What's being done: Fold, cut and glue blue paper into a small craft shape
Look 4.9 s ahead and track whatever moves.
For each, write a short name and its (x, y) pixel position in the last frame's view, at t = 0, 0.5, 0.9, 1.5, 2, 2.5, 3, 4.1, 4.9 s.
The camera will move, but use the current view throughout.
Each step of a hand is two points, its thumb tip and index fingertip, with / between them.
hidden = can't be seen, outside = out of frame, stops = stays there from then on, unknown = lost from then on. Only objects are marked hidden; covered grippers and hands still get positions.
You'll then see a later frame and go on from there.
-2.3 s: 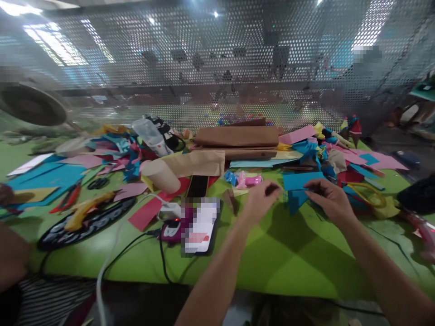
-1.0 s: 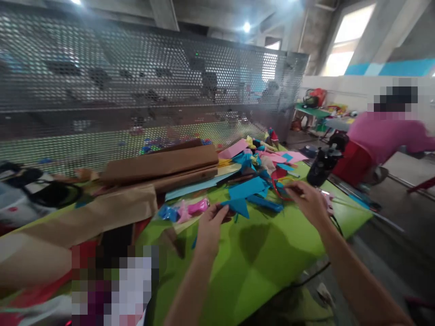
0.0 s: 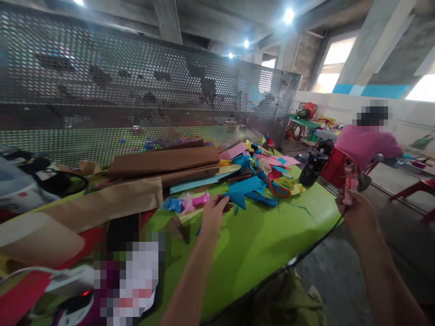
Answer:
pink hot glue gun: (349, 184) (291, 185) (258, 196) (256, 197) (256, 197) (256, 196) (256, 196) (260, 195) (262, 195)
right hand: (344, 189)/(341, 192) (290, 192)/(284, 193) (256, 205)/(253, 208) (252, 205)/(252, 211) (251, 206)/(252, 213) (250, 206)/(254, 213) (251, 206)/(255, 214) (254, 205)/(256, 213) (257, 203)/(262, 214)

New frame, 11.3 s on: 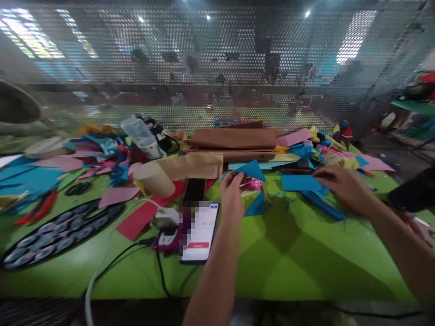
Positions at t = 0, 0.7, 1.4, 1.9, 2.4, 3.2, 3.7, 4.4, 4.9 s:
folded blue paper triangle: (251, 170) (250, 172) (259, 176) (262, 181) (270, 182) (279, 181) stops
folded blue paper triangle: (256, 206) (265, 199) (273, 191) (270, 194) (275, 196) hidden hidden hidden hidden
left hand: (244, 173)/(240, 175) (247, 172)/(243, 177) (255, 175)/(250, 178) (256, 178)/(256, 180) (263, 180)/(263, 185) (273, 185)/(274, 184) (275, 184)/(276, 184) stops
right hand: (317, 178)/(313, 175) (275, 202)/(278, 201) (284, 199)/(282, 207) (283, 204)/(279, 201) (278, 199)/(282, 199) (287, 185)/(285, 183) (288, 184)/(286, 182) (289, 183)/(286, 183) (289, 183)/(290, 182)

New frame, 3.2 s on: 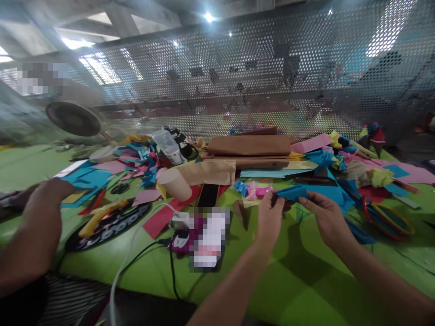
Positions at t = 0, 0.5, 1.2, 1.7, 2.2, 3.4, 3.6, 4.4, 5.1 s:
folded blue paper triangle: (291, 193) (291, 192) (294, 192) (294, 193) (297, 194) (297, 197) stops
left hand: (284, 197)/(285, 196) (287, 196)/(287, 195) (291, 195)/(288, 196) (289, 194)/(287, 196) (292, 195)/(289, 196) (293, 199)/(292, 197) stops
right hand: (300, 198)/(298, 195) (301, 197)/(299, 194) (302, 196)/(299, 195) (301, 196)/(304, 194) (308, 193)/(305, 189) (304, 196)/(303, 191) (304, 196)/(303, 194) (300, 198)/(300, 193) (299, 199)/(299, 196)

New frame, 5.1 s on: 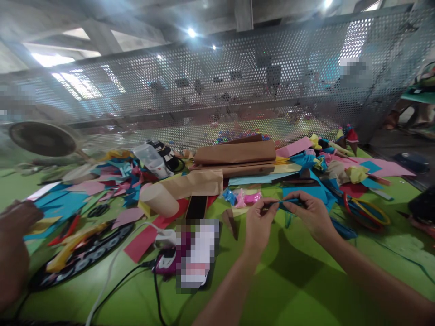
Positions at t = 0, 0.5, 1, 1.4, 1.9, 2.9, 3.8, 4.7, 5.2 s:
left hand: (278, 204)/(278, 204) (278, 204)/(276, 203) (275, 202)/(274, 200) (275, 203)/(276, 201) (275, 203)/(275, 200) (279, 205)/(279, 204) (275, 202)/(274, 203) (277, 204)/(277, 203) (270, 199)/(269, 197)

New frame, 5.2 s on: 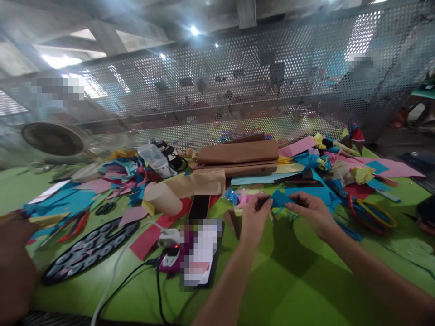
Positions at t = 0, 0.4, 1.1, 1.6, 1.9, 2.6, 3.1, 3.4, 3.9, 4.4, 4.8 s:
left hand: (273, 200)/(271, 197) (274, 200)/(273, 200) (275, 201)/(275, 202) (280, 206)/(279, 207) (275, 200)/(279, 208) (282, 207)/(280, 206) (274, 201)/(272, 198) (272, 199)/(268, 192) (279, 206)/(279, 204) (275, 201)/(274, 200) (275, 202)/(274, 202)
right hand: (286, 202)/(286, 201) (286, 202)/(289, 203) (291, 198)/(293, 199) (292, 198)/(294, 196) (293, 196)/(295, 196) (293, 195)/(292, 196) (289, 202)/(291, 203) (281, 215)/(285, 215) (287, 204)/(288, 201) stops

